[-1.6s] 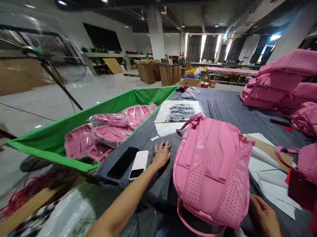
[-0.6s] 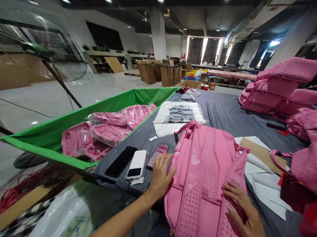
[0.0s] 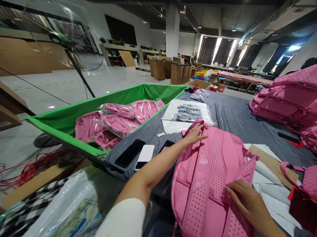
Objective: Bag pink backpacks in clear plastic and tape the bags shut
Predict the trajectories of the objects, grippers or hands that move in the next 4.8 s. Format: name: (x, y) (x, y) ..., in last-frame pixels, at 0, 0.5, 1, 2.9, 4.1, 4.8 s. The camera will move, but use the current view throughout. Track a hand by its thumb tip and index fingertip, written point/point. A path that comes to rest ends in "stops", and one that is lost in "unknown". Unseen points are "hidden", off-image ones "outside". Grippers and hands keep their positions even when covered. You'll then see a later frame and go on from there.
pink backpack: (212, 181) (212, 182) (209, 183) (202, 161) (200, 164) (207, 166)
left hand: (204, 137)/(202, 126) (162, 157)/(165, 153) (193, 137)/(193, 135) unknown
right hand: (228, 188)/(225, 188) (214, 180)/(210, 181) (212, 180)/(209, 182) (187, 129)/(185, 123) (248, 144)/(250, 149) (276, 156)/(273, 160)

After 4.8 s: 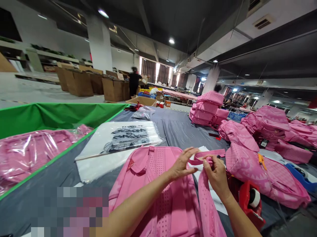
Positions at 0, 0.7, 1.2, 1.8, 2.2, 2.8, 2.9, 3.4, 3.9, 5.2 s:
pink backpack: (161, 194) (156, 210) (155, 198) (154, 236) (156, 229) (156, 208) (157, 203) (157, 200) (159, 203) (154, 191)
left hand: (197, 167)/(198, 151) (177, 204)/(171, 214) (143, 148)/(141, 149) (152, 179)/(153, 168) (156, 169)/(153, 161) (164, 178)/(161, 166) (163, 177)/(160, 167) (162, 175)/(157, 161) (161, 176)/(158, 161) (168, 210)/(165, 215)
right hand: (203, 159)/(203, 163) (170, 152)/(173, 148) (164, 159)/(167, 148) (167, 179)/(166, 170) (162, 170)/(165, 159) (174, 157)/(170, 150) (178, 156)/(175, 149) (172, 158)/(172, 153) unknown

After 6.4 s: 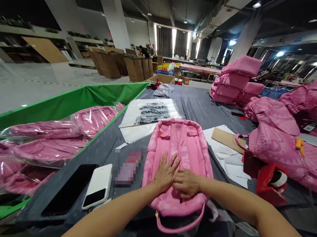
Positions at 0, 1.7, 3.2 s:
pink backpack: (177, 165) hidden (181, 187)

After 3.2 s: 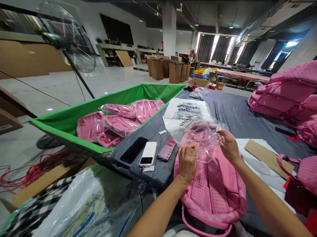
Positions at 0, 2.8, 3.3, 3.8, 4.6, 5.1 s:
pink backpack: (211, 176) (211, 176) (213, 184) (212, 167) (213, 145) (213, 145)
clear plastic bag: (204, 138) (209, 177) (210, 182) (213, 170) (214, 159) (213, 158)
hang tags with barcode label: hidden hidden hidden (249, 231) (249, 231) (235, 211)
left hand: (189, 152)/(197, 144) (159, 179)/(164, 167) (171, 186)/(166, 196) (183, 187)/(183, 189) (167, 181)/(163, 184) (170, 153)/(168, 143)

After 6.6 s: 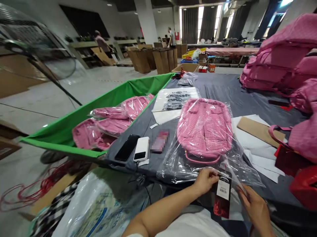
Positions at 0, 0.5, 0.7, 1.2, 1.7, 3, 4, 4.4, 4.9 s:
hang tags with barcode label: (223, 194) (218, 183) (220, 186) (221, 188) (221, 186) (218, 184) (220, 186) (237, 191) (236, 191)
left hand: (219, 179)/(218, 178) (208, 191)/(205, 193) (160, 148)/(161, 151) (160, 140)/(158, 135) (165, 140)/(161, 131) (157, 149)/(153, 141) (204, 199)/(212, 187) (221, 182)/(214, 180) (215, 189)/(209, 192)
right hand: (236, 188)/(234, 184) (229, 189)/(230, 185) (226, 186)/(229, 182) (226, 182)/(225, 176) (226, 182)/(225, 178) (225, 181)/(225, 179) (227, 183)/(227, 180) (229, 186)/(226, 185) (225, 198)/(227, 199)

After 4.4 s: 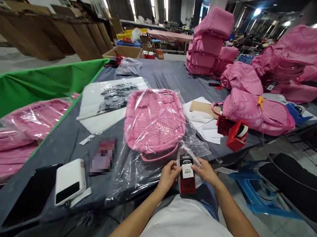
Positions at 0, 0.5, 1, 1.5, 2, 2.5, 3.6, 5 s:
clear plastic bag: (154, 138) (154, 138) (154, 138) (154, 138) (168, 134) (161, 137) (156, 143) (156, 142)
hang tags with barcode label: (187, 174) (188, 172) (193, 181) (192, 183) hidden hidden hidden hidden
left hand: (183, 166)/(179, 166) (182, 173)/(178, 179) (195, 177)/(191, 176) (191, 176)/(194, 173) unknown
right hand: (191, 165)/(190, 164) (191, 176)/(193, 175) (201, 185)/(195, 177) (209, 168)/(206, 162) (214, 130)/(209, 129) (213, 153)/(212, 153) (206, 159)/(208, 164) (212, 166)/(208, 164)

